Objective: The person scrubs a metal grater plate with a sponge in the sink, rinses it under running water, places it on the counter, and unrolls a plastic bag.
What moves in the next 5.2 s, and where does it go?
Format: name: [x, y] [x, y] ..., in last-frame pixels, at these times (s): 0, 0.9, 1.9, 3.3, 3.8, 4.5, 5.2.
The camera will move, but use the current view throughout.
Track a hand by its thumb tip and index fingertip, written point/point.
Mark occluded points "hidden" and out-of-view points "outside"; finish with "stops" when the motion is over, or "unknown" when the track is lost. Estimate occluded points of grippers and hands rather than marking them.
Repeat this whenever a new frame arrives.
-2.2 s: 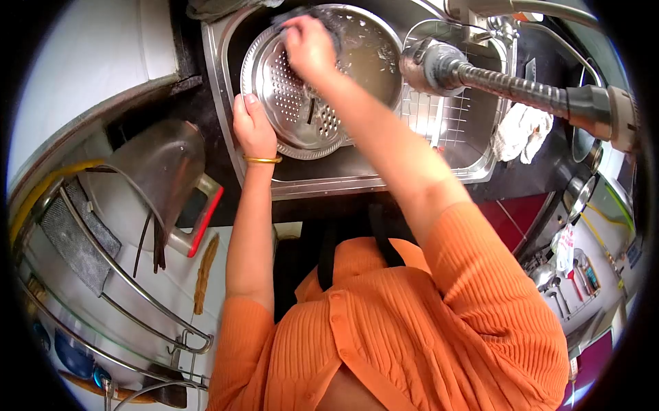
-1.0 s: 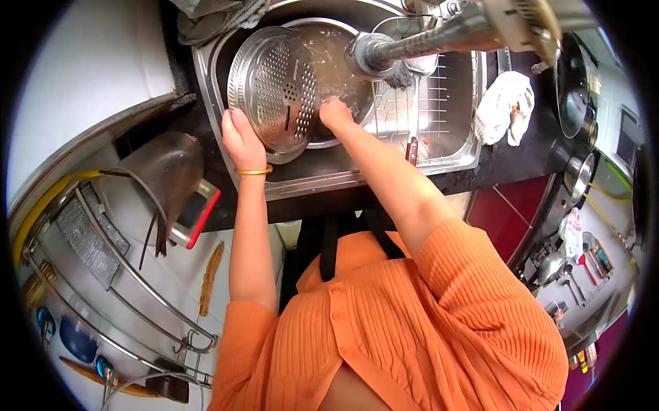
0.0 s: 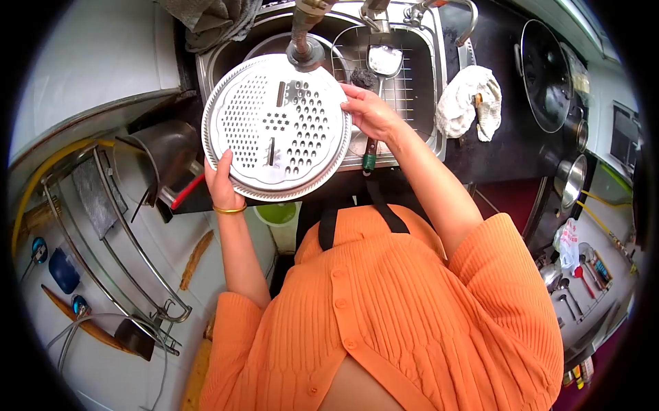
round metal grater plate: [276, 126] [282, 140] [265, 153] [261, 148] [261, 151] [232, 146] [246, 139]
dark gray scouring sponge: hidden hidden hidden hidden hidden [298, 83] [275, 111]
left hand: [228, 151]/[223, 134] [235, 180]/[225, 150] [214, 187]/[209, 165] unknown
right hand: [341, 105]/[328, 88] [339, 110]/[333, 97] [330, 111]/[319, 101] [325, 142]/[317, 100] [318, 141]/[314, 101] [302, 101]/[306, 86] [278, 134]/[284, 128]

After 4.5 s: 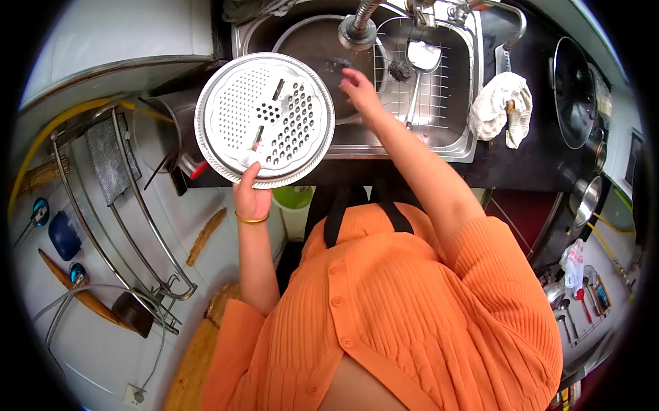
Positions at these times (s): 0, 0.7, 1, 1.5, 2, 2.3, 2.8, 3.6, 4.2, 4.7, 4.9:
round metal grater plate: [265, 119] [277, 115] [280, 115] [286, 112] [287, 112] [284, 112] [282, 108] [287, 105] [287, 99] [310, 101] [311, 100]
dark gray scouring sponge: [337, 66] [313, 89] [312, 78] [332, 70] [326, 90] [316, 99] [307, 99] [294, 119] [308, 84] [304, 91] [300, 84]
left hand: [257, 165]/[248, 142] [274, 150]/[271, 132] [278, 150]/[273, 132] [283, 145]/[276, 127] [278, 151]/[273, 133] [279, 151]/[273, 132] [281, 145]/[276, 127] [280, 144]/[277, 128] [284, 135]/[280, 119] [295, 132]/[299, 119] [297, 131]/[299, 116]
right hand: [339, 84]/[344, 70] [313, 113]/[320, 107] [298, 104]/[307, 100] [323, 73]/[328, 78] [336, 79]/[333, 76] [327, 105]/[333, 75] [311, 87]/[318, 81] [295, 116]/[299, 108] [308, 88]/[312, 77] [294, 104]/[296, 99] [299, 89]/[302, 83]

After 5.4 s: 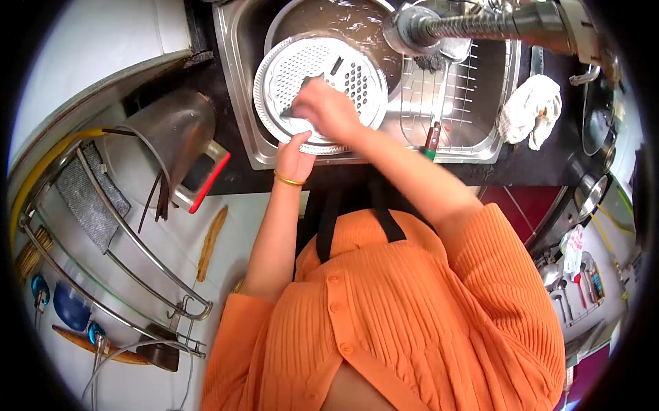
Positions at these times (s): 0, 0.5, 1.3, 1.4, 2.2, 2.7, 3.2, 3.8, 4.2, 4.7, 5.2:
round metal grater plate: [320, 92] [315, 96] [322, 101] [321, 98] [320, 101] [318, 100] [315, 102] [288, 91] [281, 93] [281, 128] [322, 126]
dark gray scouring sponge: [307, 92] [309, 69] [276, 54] [272, 70] [274, 71] [265, 99] [287, 41] [356, 66] [341, 77] hidden hidden
left hand: [308, 132]/[306, 113] [261, 118]/[276, 101] [261, 115]/[274, 111] [261, 115]/[275, 111] [257, 118]/[272, 110] [248, 124]/[269, 107] [255, 122]/[275, 117] [261, 126]/[263, 116] [268, 134]/[264, 118] [229, 199]/[232, 168] [243, 166]/[248, 146]
right hand: [300, 111]/[301, 104] [307, 73]/[309, 66] [267, 57]/[277, 51] [266, 86]/[274, 78] [267, 79]/[273, 70] [265, 107]/[266, 99] [284, 48]/[291, 34] [351, 51]/[357, 46] [339, 63]/[340, 57] [347, 64]/[342, 57] [402, 98]/[387, 66]

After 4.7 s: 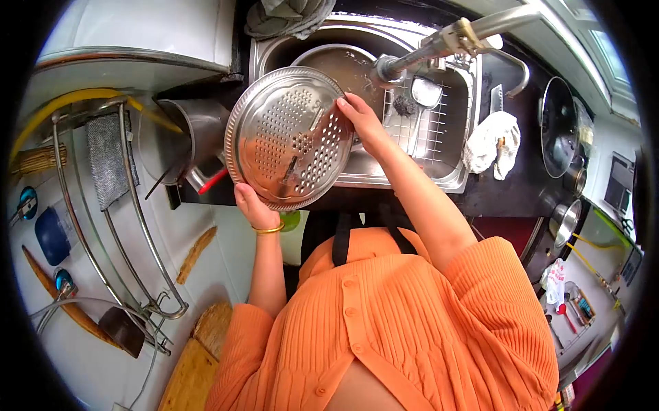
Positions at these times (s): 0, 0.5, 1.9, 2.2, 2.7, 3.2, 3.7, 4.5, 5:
round metal grater plate: [289, 138] [320, 141] [336, 111] [337, 105] [339, 99] [347, 95] [348, 94] [342, 75] [339, 90]
flexible metal faucet spout: [387, 71] [387, 71] [387, 71] [387, 71] [360, 89] [379, 89] [384, 71] stops
left hand: [238, 185]/[244, 165] [253, 164]/[260, 151] [279, 127]/[295, 116] [279, 122]/[297, 110] [282, 118]/[302, 107] [289, 111]/[313, 104] [287, 106]/[311, 103] [401, 78]/[392, 48] [315, 135]/[300, 110]
right hand: [343, 98]/[339, 96] [379, 122]/[371, 101] [419, 58]/[426, 45] [405, 100]/[418, 60] [372, 104]/[372, 75] [394, 102]/[396, 76] [414, 80]/[401, 77] [401, 61]/[394, 64] [397, 64]/[390, 67]

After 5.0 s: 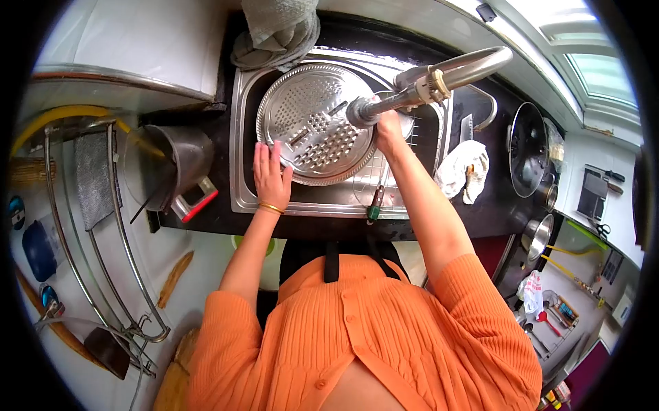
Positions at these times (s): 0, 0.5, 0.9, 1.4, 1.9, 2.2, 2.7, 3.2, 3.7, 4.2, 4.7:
round metal grater plate: [317, 124] [303, 138] [295, 142] [300, 143] [303, 140] [303, 143] [301, 151] [317, 136] [318, 101] [329, 92] [312, 91]
left hand: [293, 168]/[280, 143] [253, 160]/[256, 151] [244, 165]/[253, 155] [247, 167]/[252, 158] [254, 164]/[252, 157] [249, 163]/[251, 164] [282, 186]/[277, 182] [326, 200]/[323, 195] [274, 145]/[288, 140] [319, 151]/[323, 150] [325, 146]/[327, 136]
right hand: [373, 100]/[366, 102] [349, 104]/[350, 102] [339, 99]/[342, 101] [350, 109]/[356, 103] [357, 107]/[359, 102] [357, 107]/[356, 107] [338, 108]/[325, 118] [359, 130]/[354, 121] [370, 111]/[369, 99] [382, 110]/[380, 95] [364, 109]/[361, 101]

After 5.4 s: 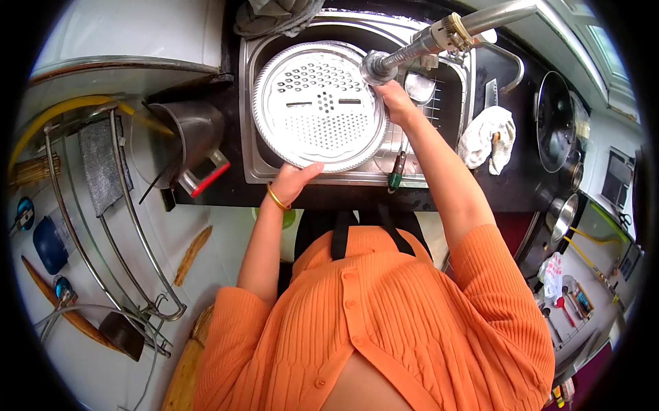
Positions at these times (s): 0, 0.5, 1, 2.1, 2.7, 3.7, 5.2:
round metal grater plate: [321, 106] [308, 102] [322, 107] [298, 147] [307, 130] [306, 182] [561, 263]
left hand: [318, 165]/[320, 146] [314, 165]/[312, 138] [312, 155]/[311, 136] [272, 197]/[269, 164] [262, 180]/[272, 149] [217, 189]/[248, 174] [558, 244]/[558, 234]
right hand: [366, 79]/[360, 75] [375, 75]/[359, 75] [391, 101]/[375, 96] [360, 126]/[357, 117] [314, 166]/[292, 183] [372, 163]/[379, 146] [559, 290]/[565, 285]

